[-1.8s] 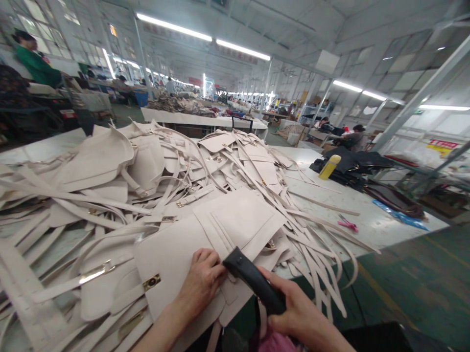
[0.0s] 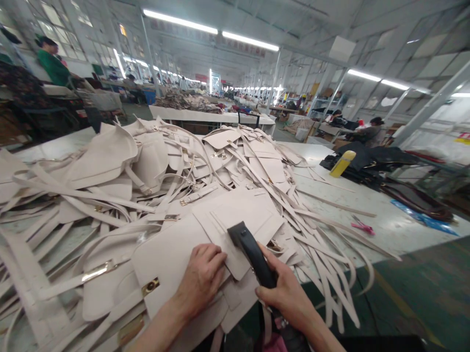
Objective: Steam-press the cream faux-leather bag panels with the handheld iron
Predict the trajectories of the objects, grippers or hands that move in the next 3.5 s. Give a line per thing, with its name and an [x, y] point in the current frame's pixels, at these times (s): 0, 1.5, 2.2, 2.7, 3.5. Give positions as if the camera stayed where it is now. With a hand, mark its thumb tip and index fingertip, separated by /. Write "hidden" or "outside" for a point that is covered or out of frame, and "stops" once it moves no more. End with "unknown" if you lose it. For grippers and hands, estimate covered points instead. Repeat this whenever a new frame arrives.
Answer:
black handheld steam iron with hose: [254, 256] [234, 245] [231, 247] [218, 236] [260, 248]
cream bag panel with pocket and gold clasp: [202, 249] [213, 264] [214, 264] [214, 269] [219, 265]
left hand: [227, 272]/[231, 271] [202, 231]/[200, 216] [197, 238]/[204, 233] [197, 237]/[200, 236] [198, 235]/[198, 231]
right hand: [261, 291]/[253, 243] [246, 281]/[235, 233] [241, 277]/[231, 230] [227, 258]/[217, 217] [266, 277]/[261, 230]

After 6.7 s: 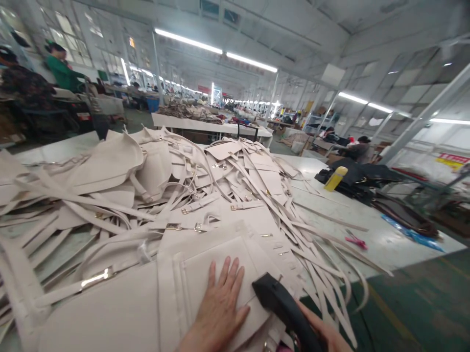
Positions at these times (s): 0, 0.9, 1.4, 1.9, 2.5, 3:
black handheld steam iron with hose: [286, 309] [268, 275] [283, 304] [312, 289] [335, 319] [279, 257]
cream bag panel with pocket and gold clasp: [173, 298] [176, 300] [198, 287] [176, 213] hidden hidden
left hand: [245, 308]/[247, 271] [211, 260]/[215, 237] [210, 246]/[206, 232] [187, 179]/[185, 166] [230, 286]/[251, 276] [236, 289]/[260, 279]
right hand: outside/[280, 294] [277, 311]/[268, 267] [287, 331]/[279, 308] [314, 326]/[315, 281] outside/[332, 308] [286, 282]/[277, 246]

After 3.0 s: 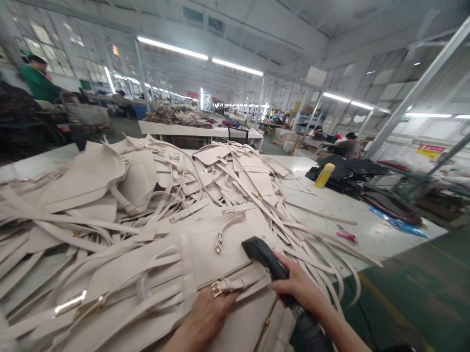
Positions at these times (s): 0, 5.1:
black handheld steam iron with hose: [269, 262] [163, 191]
left hand: [226, 301]/[251, 287] [119, 189]/[122, 174]
right hand: [277, 288]/[268, 250] [165, 210]/[171, 186]

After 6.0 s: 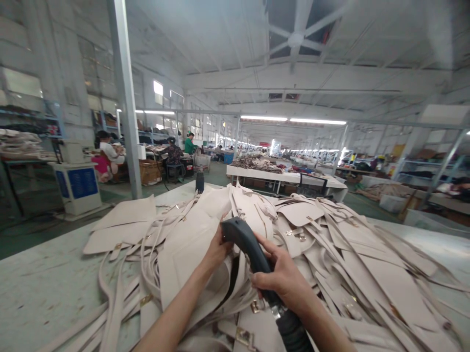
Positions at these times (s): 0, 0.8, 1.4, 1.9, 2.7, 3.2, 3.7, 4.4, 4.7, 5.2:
black handheld steam iron with hose: [251, 249] [261, 265] [282, 277] [277, 271] [288, 261] hidden hidden [278, 218] [288, 225] [290, 223]
cream bag panel with stitched pocket: [189, 259] [197, 250] [201, 276] [199, 281] [204, 250] stops
cream bag panel with stitched pocket: hidden hidden [236, 234] [236, 234] [230, 249] [249, 242] stops
cream faux-leather bag panel: hidden hidden [217, 202] [217, 202] [217, 202] [216, 200] [233, 200] [234, 201] [237, 202] [237, 203]
left hand: [236, 242]/[228, 216] [233, 237]/[243, 214] [246, 257]/[251, 247] [246, 264]/[252, 259] [241, 216]/[240, 212] [231, 194]/[230, 186] [248, 216]/[251, 201] [252, 221]/[260, 210] [259, 223]/[265, 216] [260, 227]/[264, 223]
right hand: [255, 279]/[250, 232] [266, 295]/[259, 250] [286, 300]/[282, 261] [276, 284]/[280, 261] [283, 273]/[293, 257] unknown

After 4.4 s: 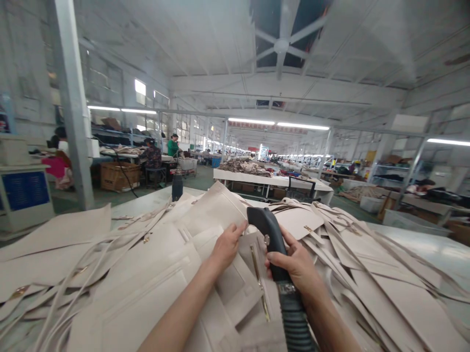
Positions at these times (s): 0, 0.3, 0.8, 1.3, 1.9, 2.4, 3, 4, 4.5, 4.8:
black handheld steam iron with hose: [273, 238] [287, 246] [288, 241] [278, 251] [295, 239] [274, 242] [302, 249] [309, 257] [312, 255] [323, 253]
cream faux-leather bag panel: [211, 213] [217, 214] [217, 214] [217, 214] [217, 214] [217, 214] [202, 209] [202, 213] [202, 213] hidden
cream bag panel with buckled straps: hidden hidden hidden hidden hidden hidden [243, 208] [237, 211] [248, 213] [258, 215]
left hand: [237, 239]/[248, 224] [246, 241]/[255, 231] [248, 246]/[253, 240] [248, 246]/[254, 231] [248, 246]/[253, 233] [250, 246]/[252, 236] [238, 219]/[235, 216] [225, 200]/[222, 199] unknown
right hand: [267, 254]/[273, 223] [281, 261]/[289, 234] [284, 249]/[286, 231] [275, 268]/[279, 237] [292, 250]/[292, 234] [270, 251]/[272, 232] [296, 258]/[303, 244] [304, 262]/[309, 248] [307, 261]/[313, 247] [319, 258]/[324, 243]

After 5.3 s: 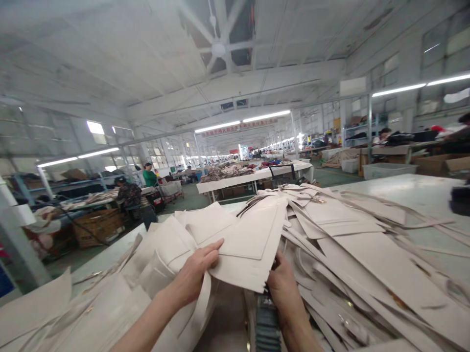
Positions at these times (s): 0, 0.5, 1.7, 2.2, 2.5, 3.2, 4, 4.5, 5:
black handheld steam iron with hose: [269, 293] [266, 299] [264, 258] [247, 282] [213, 314] [260, 275] [294, 252] [274, 251] [296, 245]
cream bag panel with buckled straps: [246, 244] [245, 245] [221, 236] [212, 232] [237, 264] [212, 278] [228, 252] [227, 258] [247, 242]
left hand: [216, 265]/[226, 248] outside/[260, 270] [214, 228]/[220, 220] [199, 244]/[205, 240] [182, 262]/[188, 269] [173, 276]/[179, 275] [169, 249]/[175, 247] [214, 303]/[224, 262] [232, 230]/[234, 227]
right hand: [250, 265]/[260, 236] [252, 266]/[256, 247] [254, 306]/[261, 231] outside/[239, 247] outside/[204, 280] [252, 329]/[262, 248] [289, 277]/[286, 224] [274, 280]/[270, 230] [293, 281]/[292, 221]

